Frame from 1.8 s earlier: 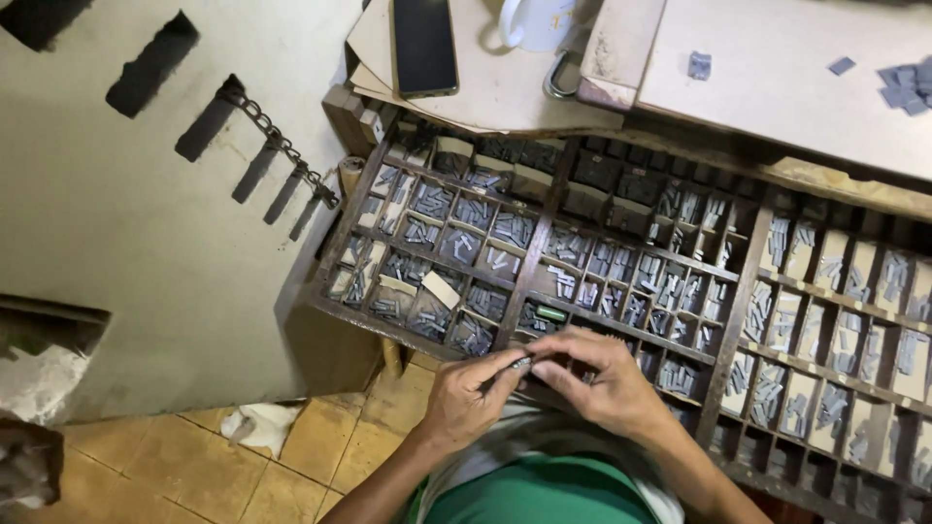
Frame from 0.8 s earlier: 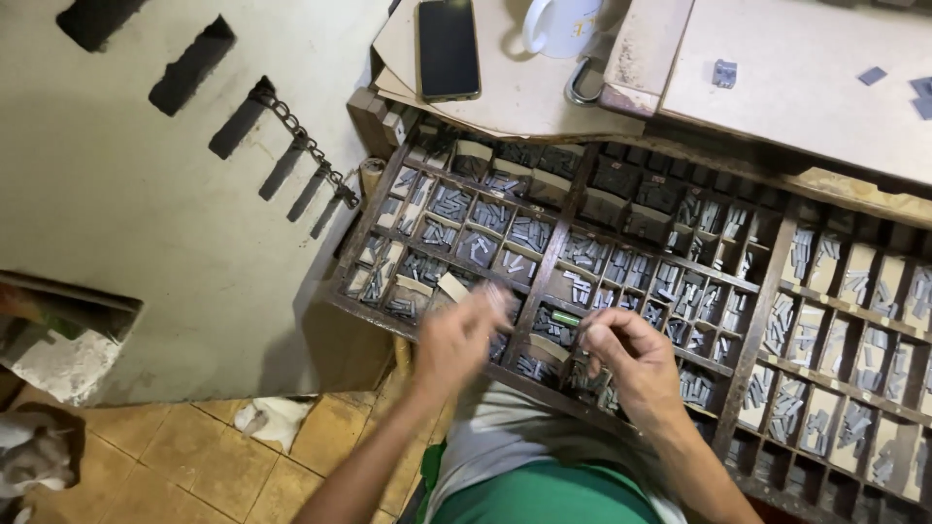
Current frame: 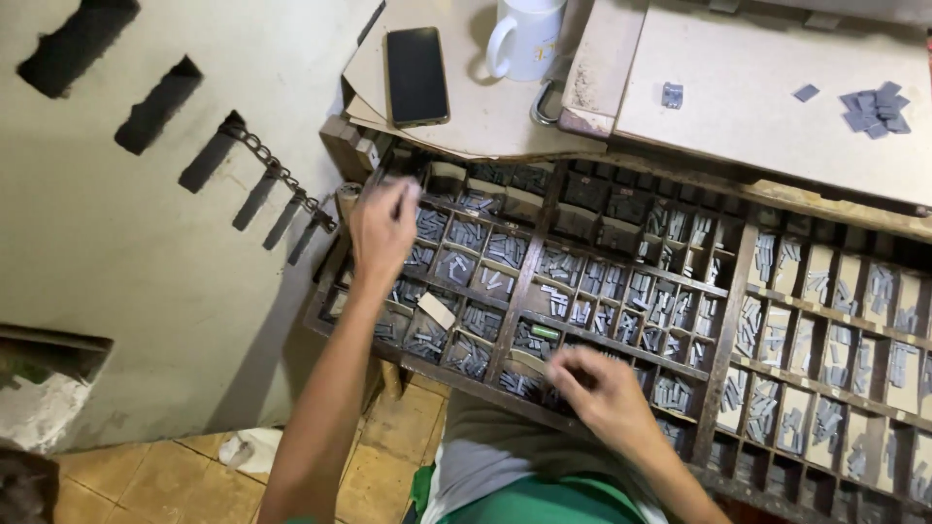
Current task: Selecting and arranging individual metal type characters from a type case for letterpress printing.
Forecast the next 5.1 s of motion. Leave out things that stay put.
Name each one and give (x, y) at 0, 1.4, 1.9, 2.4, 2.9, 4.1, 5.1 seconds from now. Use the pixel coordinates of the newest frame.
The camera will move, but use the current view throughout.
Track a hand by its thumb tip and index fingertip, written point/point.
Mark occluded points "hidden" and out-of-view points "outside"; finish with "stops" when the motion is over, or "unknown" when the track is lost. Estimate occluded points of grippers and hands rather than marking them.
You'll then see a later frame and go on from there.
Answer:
small row of metal type: hidden (538, 383) (560, 317) (556, 343) (551, 370) hidden hidden
left hand: (414, 192)/(416, 188) (532, 393)/(537, 364) (491, 331)/(499, 321) (451, 196)/(451, 198) (549, 379)/(558, 352) (571, 372)/(580, 360) (563, 353)/(567, 329)
right hand: (549, 375)/(544, 373) (555, 385)/(545, 377) (560, 325)/(555, 319) (559, 389)/(552, 378) (559, 390)/(557, 357) (586, 372)/(581, 358) (661, 104)/(657, 121)

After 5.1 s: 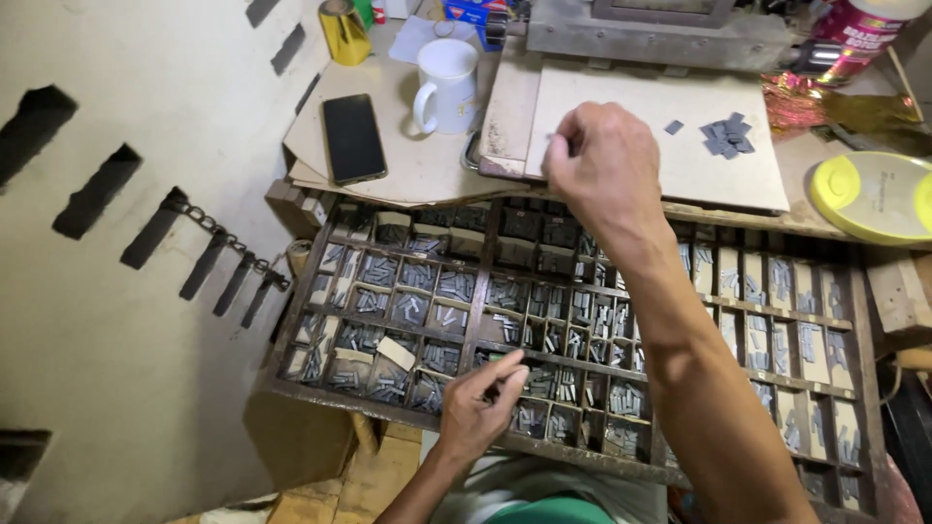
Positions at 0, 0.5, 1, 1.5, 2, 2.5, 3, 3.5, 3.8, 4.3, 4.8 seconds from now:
small block of grey metal type: (553, 138) (552, 288) (550, 424) (524, 417) (524, 410) (512, 405) (506, 394) (521, 405) (514, 388) stops
left hand: (518, 377)/(519, 354) (526, 410)/(536, 388) (551, 434)/(554, 409) (531, 426)/(534, 407) (524, 416)/(530, 406) (523, 416)/(524, 396) (511, 403)/(513, 377) (526, 415)/(526, 388) (517, 402)/(514, 374) (521, 399)/(521, 378) (522, 401)/(522, 379)
right hand: (561, 147)/(560, 161) (541, 413)/(538, 405) (555, 435)/(548, 419) (566, 384)/(562, 379) (551, 366)/(560, 333) (522, 364)/(517, 354) (483, 268)/(487, 255) (532, 416)/(522, 396) (552, 353)/(546, 350) (523, 270)/(519, 264) (544, 257)/(540, 248)

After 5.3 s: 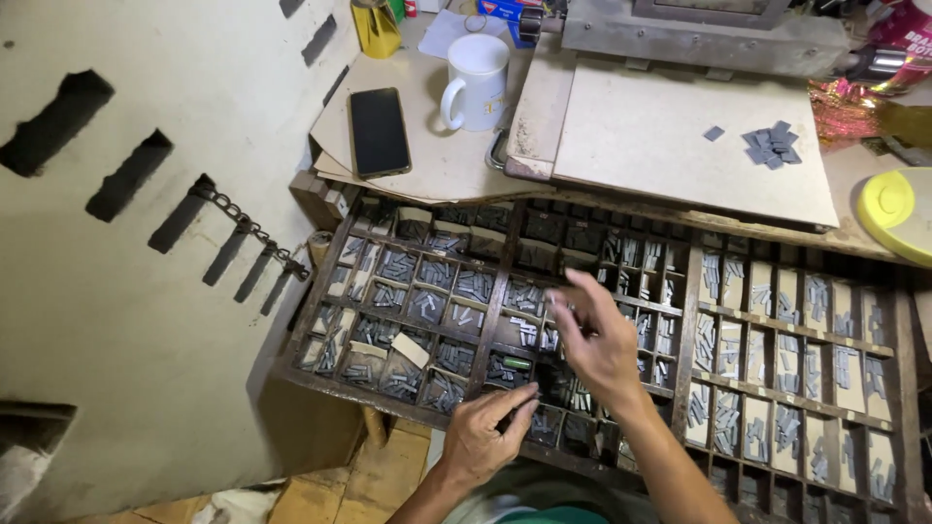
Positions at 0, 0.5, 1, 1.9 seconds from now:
right hand: (553, 308)/(568, 270) (576, 367)/(601, 330) (580, 395)/(606, 360) (634, 392)/(633, 375)

